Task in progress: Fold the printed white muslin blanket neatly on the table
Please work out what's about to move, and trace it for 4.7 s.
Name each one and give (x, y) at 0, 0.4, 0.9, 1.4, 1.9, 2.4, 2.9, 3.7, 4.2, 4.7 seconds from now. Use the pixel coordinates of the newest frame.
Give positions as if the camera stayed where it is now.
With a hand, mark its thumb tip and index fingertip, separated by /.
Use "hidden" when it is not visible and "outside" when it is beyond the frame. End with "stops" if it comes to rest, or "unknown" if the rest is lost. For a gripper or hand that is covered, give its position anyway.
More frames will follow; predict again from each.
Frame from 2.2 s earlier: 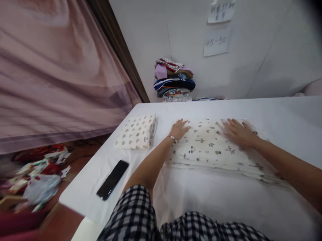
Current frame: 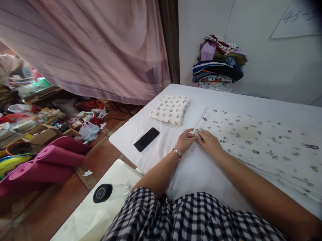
white muslin blanket with small mixed prints: (251, 142) (250, 142) (248, 143) (246, 142) (249, 142) (257, 144) (259, 145) stops
left hand: (195, 138)/(194, 130) (197, 142)/(194, 142) (195, 133)/(190, 133) (193, 132)/(190, 132) (192, 136)/(190, 133) (195, 136)/(196, 134) (217, 145)/(218, 145) (232, 155)/(232, 157) (232, 157)/(233, 159) (209, 147)/(208, 147)
right hand: (197, 138)/(196, 137) (201, 133)/(198, 133) (198, 135)/(195, 136) (193, 137)/(193, 139) (234, 161)/(229, 152) (285, 184)/(274, 174) (256, 162)/(249, 160) (255, 165)/(246, 161) (250, 164)/(245, 161) (249, 164)/(244, 161)

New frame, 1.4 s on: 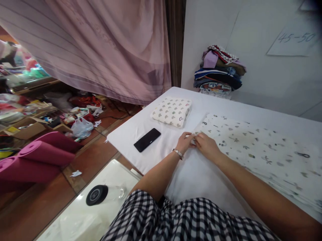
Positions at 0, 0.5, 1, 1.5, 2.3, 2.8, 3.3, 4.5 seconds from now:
white muslin blanket with small mixed prints: (248, 147) (250, 148) (257, 150) (259, 151) (259, 150) (258, 151) (259, 152) (253, 149)
left hand: (195, 135)/(192, 135) (193, 139)/(192, 136) (197, 140)/(198, 137) (218, 149)/(219, 149) (233, 160)/(232, 162) (233, 162)/(234, 164) (211, 151)/(210, 150) (209, 150)/(207, 151)
right hand: (196, 140)/(194, 142) (235, 165)/(230, 157) (284, 190)/(273, 180) (257, 167)/(249, 166) (255, 170)/(246, 166) (251, 169)/(244, 167) (250, 169)/(244, 167) (231, 142)/(227, 134)

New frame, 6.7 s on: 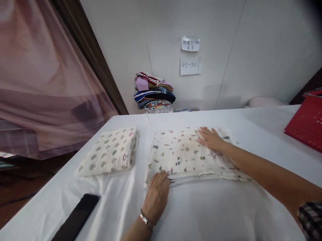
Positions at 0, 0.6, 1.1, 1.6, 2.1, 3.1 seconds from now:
white muslin blanket with small mixed prints: (195, 153) (195, 154) (196, 154) (201, 154) stops
left hand: (165, 184)/(171, 184) (165, 183)/(171, 183) (169, 182)/(172, 183) (169, 179)/(171, 180) (172, 179)/(174, 178) (173, 176)/(172, 178)
right hand: (199, 139)/(198, 131) (216, 137)/(217, 131) (231, 146)/(227, 140) (266, 176)/(258, 169) (262, 178)/(256, 168) (259, 171)/(255, 164)

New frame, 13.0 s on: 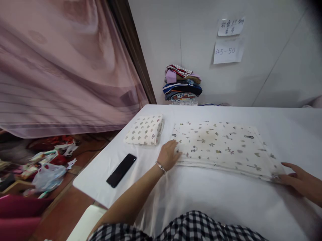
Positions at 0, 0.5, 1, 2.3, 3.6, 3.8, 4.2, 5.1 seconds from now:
left hand: (179, 153)/(177, 144) (188, 159)/(186, 147) (195, 151)/(193, 141) (173, 144)/(173, 141) (203, 163)/(203, 163) (203, 162)/(203, 163) (204, 164)/(202, 165) (170, 165)/(168, 163)

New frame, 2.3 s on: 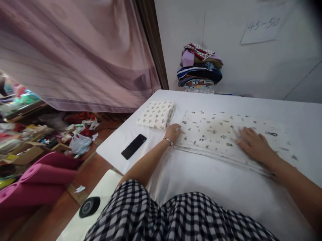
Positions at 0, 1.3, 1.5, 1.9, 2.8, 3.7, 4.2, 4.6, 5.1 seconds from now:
white muslin blanket with small mixed prints: (229, 136) (232, 138) (231, 137) (231, 138) (229, 137) (230, 138) (228, 137) (224, 136) (219, 135)
left hand: (181, 131)/(181, 128) (209, 152)/(209, 152) (209, 151)/(209, 153) (210, 153)/(207, 154) (175, 149)/(174, 147) (175, 148)/(175, 142) (174, 146)/(174, 140) (176, 136)/(173, 137) (176, 139)/(174, 136)
right hand: (237, 142)/(237, 133) (228, 156)/(223, 156) (227, 157)/(222, 156) (224, 158)/(220, 155) (222, 159)/(218, 154) (222, 159)/(217, 156) (222, 158)/(216, 155) (222, 157)/(217, 156) (256, 157)/(254, 147)

